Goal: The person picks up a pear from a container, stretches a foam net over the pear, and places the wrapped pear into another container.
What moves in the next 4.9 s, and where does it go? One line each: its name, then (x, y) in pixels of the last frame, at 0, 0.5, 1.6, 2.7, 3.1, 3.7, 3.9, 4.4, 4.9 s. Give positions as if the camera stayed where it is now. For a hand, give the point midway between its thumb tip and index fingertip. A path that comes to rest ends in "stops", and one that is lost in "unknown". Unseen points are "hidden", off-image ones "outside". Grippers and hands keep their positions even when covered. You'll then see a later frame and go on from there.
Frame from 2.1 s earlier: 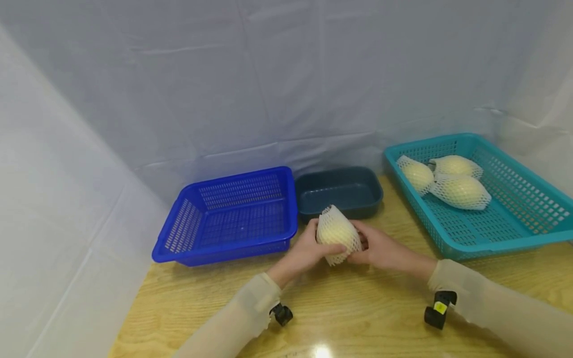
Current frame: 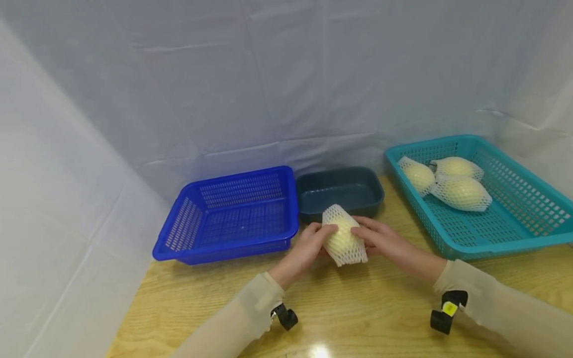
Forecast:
left hand: (325, 226) (325, 223) (329, 229) (336, 230) (335, 229) (332, 229) (333, 228) (334, 231) (342, 234)

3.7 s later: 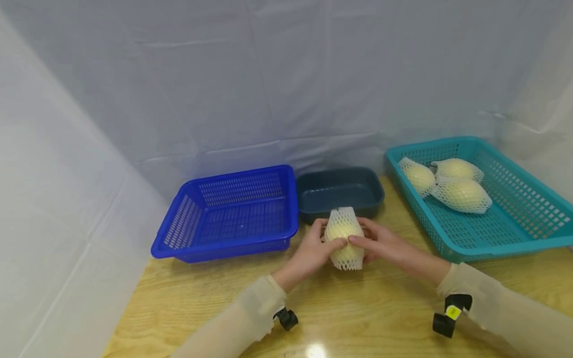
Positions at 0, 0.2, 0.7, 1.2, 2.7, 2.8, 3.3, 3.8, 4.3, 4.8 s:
left hand: (331, 229) (332, 228) (334, 230) (342, 234) (337, 233) (338, 229) stops

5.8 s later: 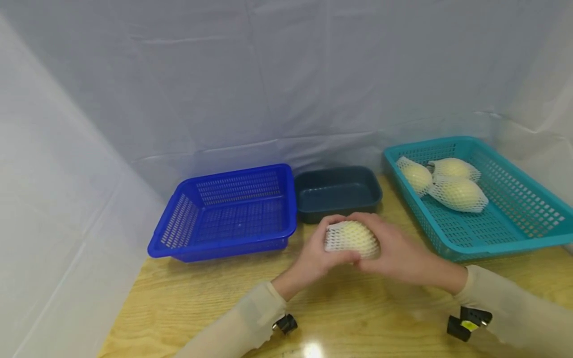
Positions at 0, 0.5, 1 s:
yellow pear in white foam net: (352, 240) (380, 207) (422, 172)
left hand: (343, 232) (341, 237) (337, 244)
right hand: (341, 237) (368, 204) (412, 168)

